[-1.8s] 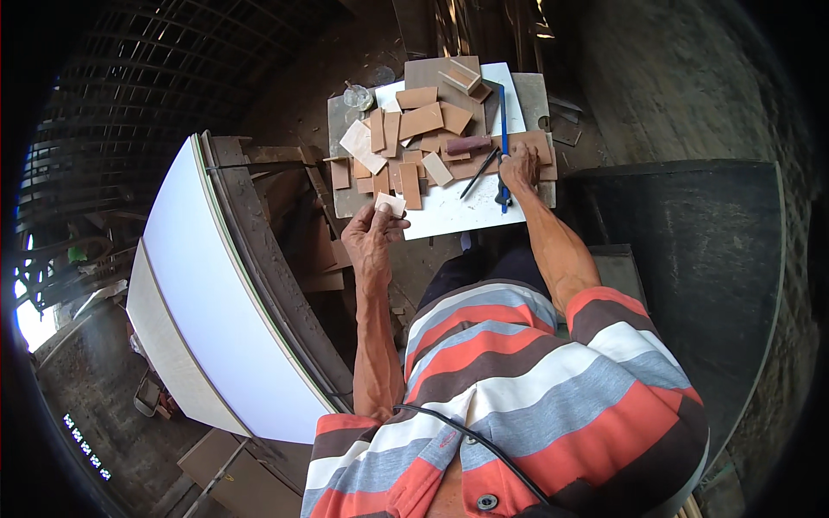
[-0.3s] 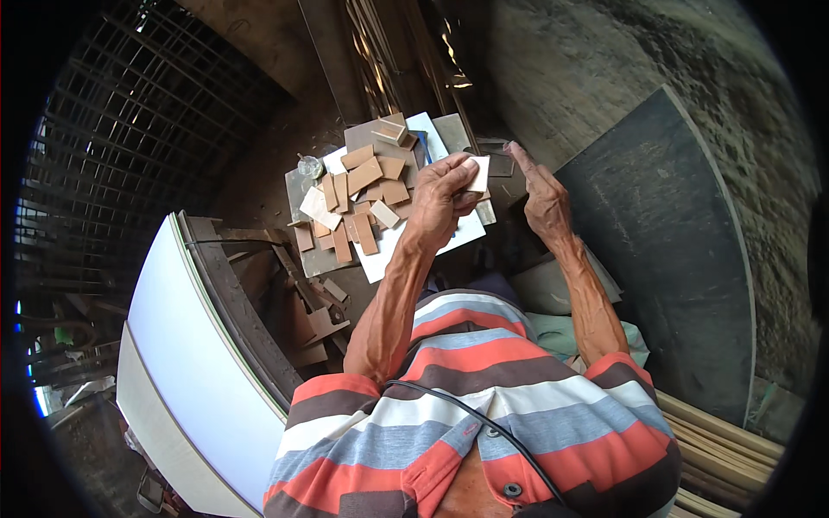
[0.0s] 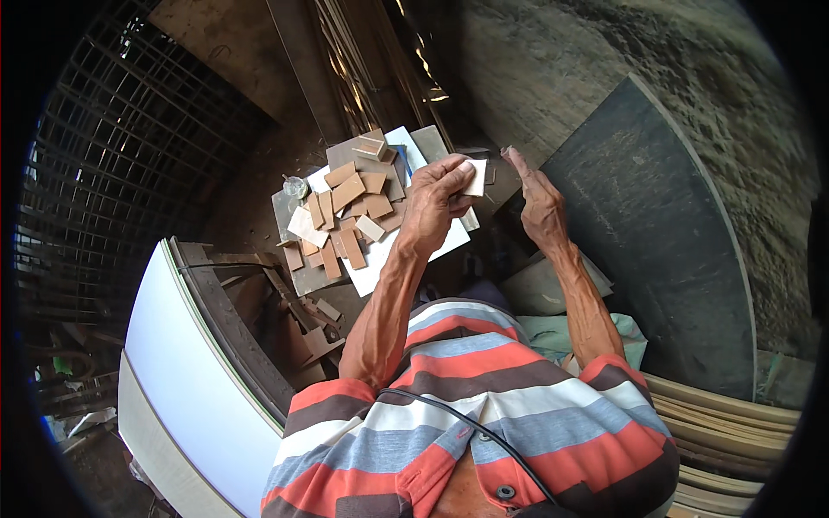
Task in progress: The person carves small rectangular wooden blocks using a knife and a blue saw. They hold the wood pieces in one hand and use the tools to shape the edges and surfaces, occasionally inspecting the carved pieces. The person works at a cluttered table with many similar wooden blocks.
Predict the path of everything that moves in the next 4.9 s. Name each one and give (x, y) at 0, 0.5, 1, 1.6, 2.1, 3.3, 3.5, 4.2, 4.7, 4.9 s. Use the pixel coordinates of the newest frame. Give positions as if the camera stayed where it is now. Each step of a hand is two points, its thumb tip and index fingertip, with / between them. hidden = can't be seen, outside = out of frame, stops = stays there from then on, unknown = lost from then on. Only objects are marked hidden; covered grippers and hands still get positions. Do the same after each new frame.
small white-faced wooden block: (474, 176) (458, 169) (454, 181) (453, 179) (460, 185) (465, 192) (456, 185) (469, 183) (468, 187) (458, 181)
maroon sandpaper-wrapped tool: (513, 159) (473, 162) (503, 154) (486, 158) (500, 159) (477, 162) (471, 171) (492, 168) (484, 175) (490, 169)
left hand: (466, 163)/(467, 174) (467, 182)/(463, 181) (456, 176)/(454, 187) (451, 172)/(454, 185) (454, 178)/(459, 188) (464, 195)/(461, 208) (452, 182)/(456, 193) (457, 184)/(468, 172) (458, 188)/(465, 185) (449, 184)/(458, 181)
right hand: (519, 186)/(502, 150) (511, 195)/(488, 153) (519, 192)/(502, 149) (507, 194)/(484, 159) (512, 192)/(495, 155) (477, 185)/(470, 182) (493, 201)/(472, 169) (507, 199)/(488, 168) (514, 207)/(490, 174) (508, 201)/(490, 169)

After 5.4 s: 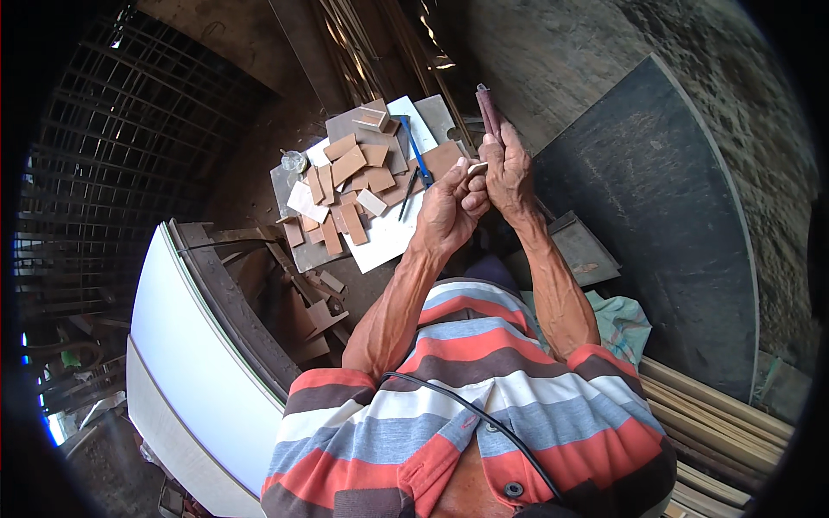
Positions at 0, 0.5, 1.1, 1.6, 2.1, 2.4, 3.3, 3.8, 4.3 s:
small white-faced wooden block: (477, 168) (460, 163) (465, 168) (472, 167) (471, 171) (457, 170) (458, 170) (456, 176) (460, 167)
maroon sandpaper-wrapped tool: (490, 117) (479, 118) (491, 144) (518, 166) (493, 165) (500, 161) (486, 151) (465, 167) (468, 153)
left hand: (462, 162)/(470, 166) (461, 165)/(462, 176) (462, 165)/(472, 184) (462, 179)/(467, 173) (470, 182)/(468, 158) (461, 176)/(456, 169) (457, 182)/(458, 170) (455, 185)/(458, 177) (462, 176)/(464, 180)
right hand: (489, 137)/(486, 115) (494, 152)/(485, 114) (510, 179)/(491, 143) (523, 181)/(513, 159) (495, 187)/(489, 190) (499, 186)/(497, 159) (488, 177)/(479, 156) (475, 183)/(465, 144) (490, 178)/(477, 139)

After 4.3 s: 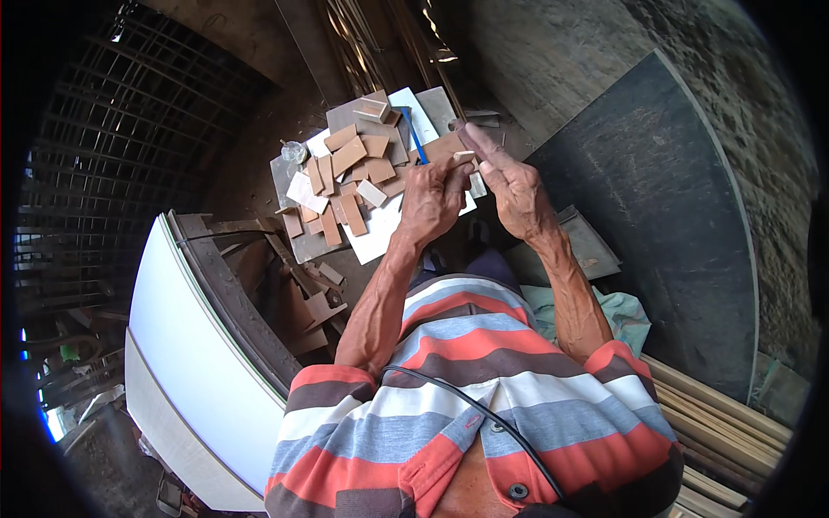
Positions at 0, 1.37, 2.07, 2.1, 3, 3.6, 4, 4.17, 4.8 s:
small white-faced wooden block: (464, 157) (476, 159) (442, 138) (442, 138) (452, 145) (459, 156) (450, 154) (447, 151) (437, 164)
maroon sandpaper-wrapped tool: (471, 142) (474, 130) (472, 182) (481, 175) (499, 130) (491, 134) (455, 134) (482, 139) (454, 140)
left hand: (465, 166)/(467, 170) (462, 146)/(473, 160) (447, 143)/(446, 152) (446, 143)/(444, 150) (450, 141)/(455, 158) (458, 155)/(458, 172) (451, 158)/(449, 159) (445, 161)/(446, 153) (445, 170)/(441, 182)
right hand: (494, 168)/(481, 128) (493, 159)/(481, 122) (495, 181)/(479, 156) (498, 182)/(483, 155) (491, 150)/(482, 151) (483, 149)/(482, 155) (480, 163)/(465, 121) (494, 163)/(474, 127) (476, 175)/(453, 141)

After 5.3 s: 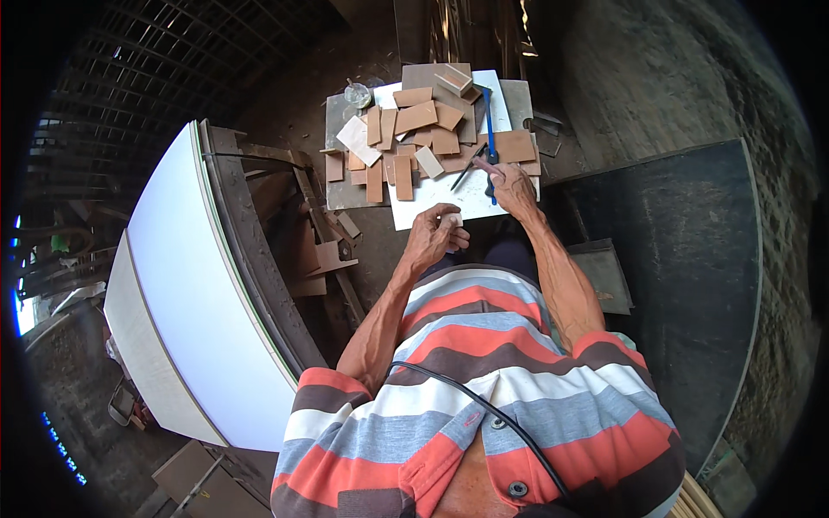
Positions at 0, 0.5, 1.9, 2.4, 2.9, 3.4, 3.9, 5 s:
small white-faced wooden block: (452, 220) (420, 222) (370, 128) (376, 125) (378, 127) (376, 126) (359, 112) (494, 112)
maroon sandpaper-wrapped tool: (482, 164) (462, 153) (471, 156) (471, 156) (471, 156) (471, 156) (471, 156) hidden
thin glue applicator stick: (352, 85) (352, 85) (352, 85) (353, 89) (352, 88) (351, 85) (391, 75) (531, 121)
left hand: (454, 217)/(459, 216) (426, 217)/(429, 220) (370, 132)/(368, 130) (373, 130)/(374, 124) (376, 131)/(379, 128) (375, 130)/(375, 126) (358, 113)/(364, 113) (494, 122)/(486, 112)
right hand: (495, 175)/(494, 171) (474, 157)/(467, 150) (365, 86)/(354, 82) (363, 87)/(362, 86) (364, 89)/(364, 85) (366, 83)/(368, 80) (421, 78)/(420, 77) (549, 138)/(544, 134)

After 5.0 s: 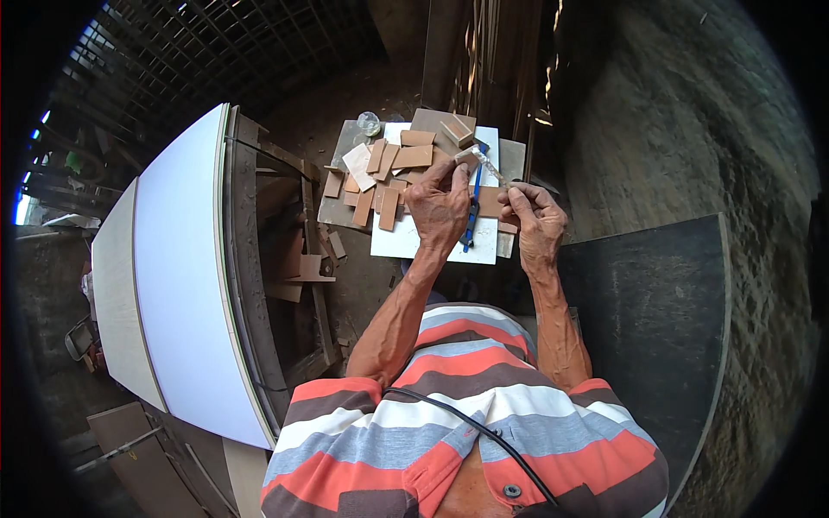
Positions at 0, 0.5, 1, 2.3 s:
left hand: (464, 168)/(460, 158) (477, 172)/(474, 163) stops

